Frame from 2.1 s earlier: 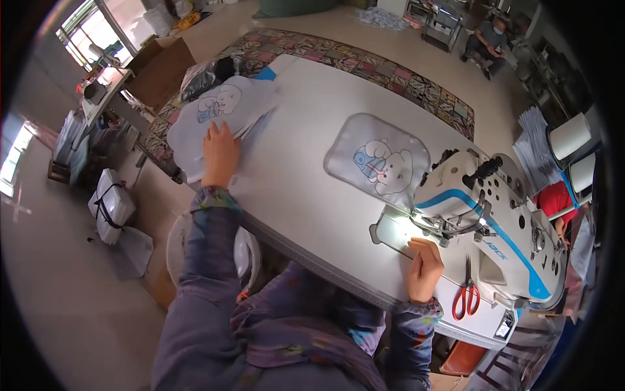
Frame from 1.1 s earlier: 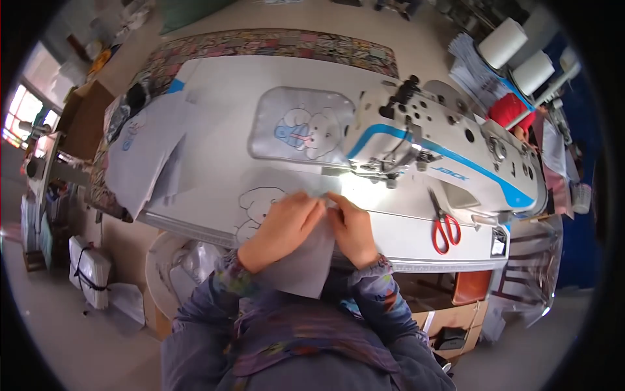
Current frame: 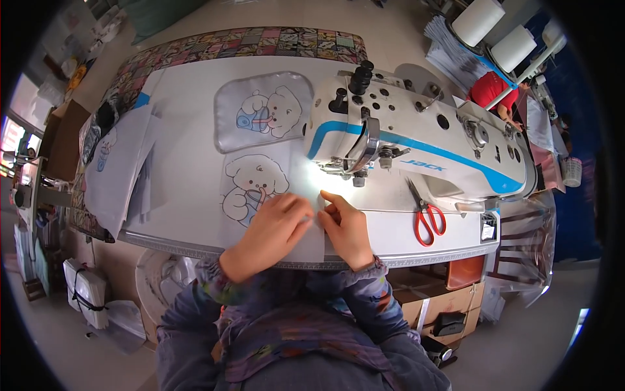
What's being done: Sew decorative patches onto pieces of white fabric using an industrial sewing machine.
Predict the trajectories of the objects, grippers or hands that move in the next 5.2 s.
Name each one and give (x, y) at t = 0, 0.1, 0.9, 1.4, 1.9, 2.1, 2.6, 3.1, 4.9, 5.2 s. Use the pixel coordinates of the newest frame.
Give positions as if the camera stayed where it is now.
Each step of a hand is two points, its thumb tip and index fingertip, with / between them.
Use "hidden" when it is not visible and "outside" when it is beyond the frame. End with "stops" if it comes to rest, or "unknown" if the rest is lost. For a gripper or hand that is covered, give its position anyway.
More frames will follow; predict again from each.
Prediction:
red-handled scissors: (426, 215) (426, 215) (426, 215) (426, 215) (422, 211) (411, 212) (214, 202) (322, 244) (429, 214) (429, 214)
translucent puppy-print fabric panel: (264, 111) (264, 111) (264, 111) (264, 111) (235, 87) (201, 90) (133, 184) (160, 273) hidden hidden
translucent puppy-print fabric panel: (269, 200) (268, 193) (270, 152) (269, 153) (254, 146) (254, 146) (254, 146) (254, 146) (261, 153) (260, 159)
left hand: (304, 223)/(306, 213) (308, 241)/(309, 228) (292, 192)/(312, 183) (306, 191)/(316, 177) (224, 121)/(226, 111) (168, 111)/(170, 105) (100, 187)/(103, 179) (149, 289)/(149, 282) (277, 186)/(290, 175) (280, 197)/(291, 179)
right hand: (322, 214)/(323, 192) (321, 212)/(323, 192) (320, 195)/(319, 179) (322, 195)/(320, 181) (425, 225)/(431, 204) (417, 229)/(417, 204) (212, 201)/(207, 189) (315, 251)/(316, 228) (328, 208)/(314, 186) (328, 209)/(314, 184)

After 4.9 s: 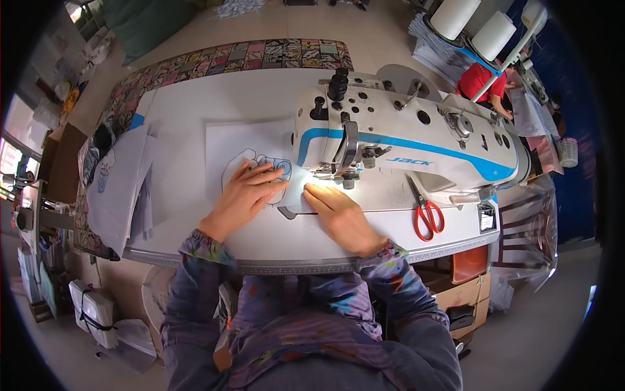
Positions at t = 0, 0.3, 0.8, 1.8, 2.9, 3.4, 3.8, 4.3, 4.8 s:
translucent puppy-print fabric panel: (256, 164) (255, 171) (271, 187) (249, 170) (251, 140) stops
translucent puppy-print fabric panel: (117, 183) (117, 183) (117, 183) (117, 183) (117, 183) (114, 191) (116, 186) (214, 199) (255, 231)
left hand: (273, 195)/(285, 184) (277, 206)/(286, 188) (286, 224)/(294, 200) (280, 217)/(296, 196) (143, 191)/(140, 181) (143, 208)/(138, 208) (147, 201)/(143, 206) (219, 224)/(217, 215) (276, 214)/(280, 205)
right hand: (325, 213)/(309, 193) (325, 214)/(309, 191) (320, 214)/(311, 194) (321, 216)/(307, 191) (337, 200)/(320, 181) (334, 204)/(319, 189) (307, 222)/(292, 207) (277, 211)/(272, 184) (301, 240)/(317, 201)

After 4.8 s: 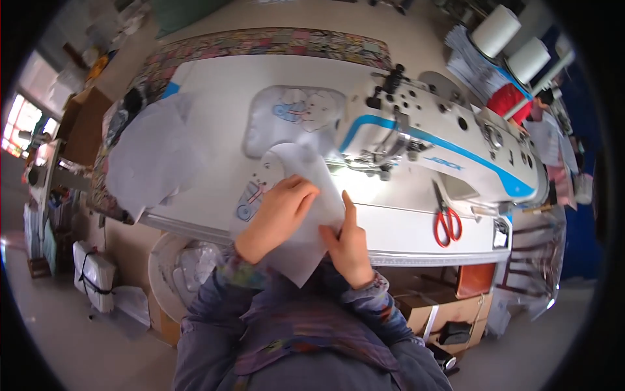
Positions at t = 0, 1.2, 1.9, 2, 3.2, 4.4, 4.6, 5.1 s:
red-handled scissors: (445, 217) (445, 217) (445, 217) (445, 217) (445, 217) (281, 211) (361, 242) (443, 219)
translucent puppy-print fabric panel: (295, 119) (295, 119) (295, 119) (295, 119) (295, 119) (165, 195) (178, 264) hidden
translucent puppy-print fabric panel: (288, 210) (295, 206) (299, 166) (299, 164) (288, 153) (285, 184) stops
left hand: (307, 199)/(312, 191) (341, 192)/(341, 173) (320, 213)/(334, 208) (320, 210)/(334, 205) (318, 171)/(328, 160) (150, 234)/(151, 218) (168, 284)/(168, 272) (173, 225)/(169, 218)
right hand: (326, 228)/(348, 193) (340, 231)/(342, 208) (343, 204)/(345, 186) (344, 202)/(345, 185) (419, 216)/(422, 201) (274, 218)/(272, 204) (357, 240)/(360, 219) (389, 218)/(382, 196)

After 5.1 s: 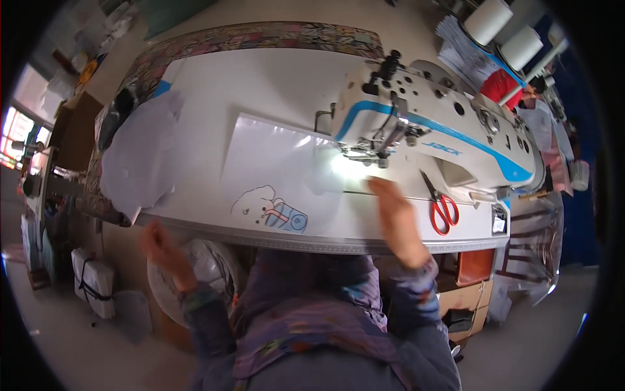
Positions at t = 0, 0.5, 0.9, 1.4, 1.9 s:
translucent puppy-print fabric panel: (281, 176) (286, 174) (284, 149) (281, 149) (292, 167)
left hand: (169, 224)/(165, 217) (293, 205)/(294, 183) (294, 183)/(303, 174) (299, 185)/(307, 165) (318, 206)/(323, 182)
right hand: (387, 206)/(379, 183) (350, 195)/(337, 173) stops

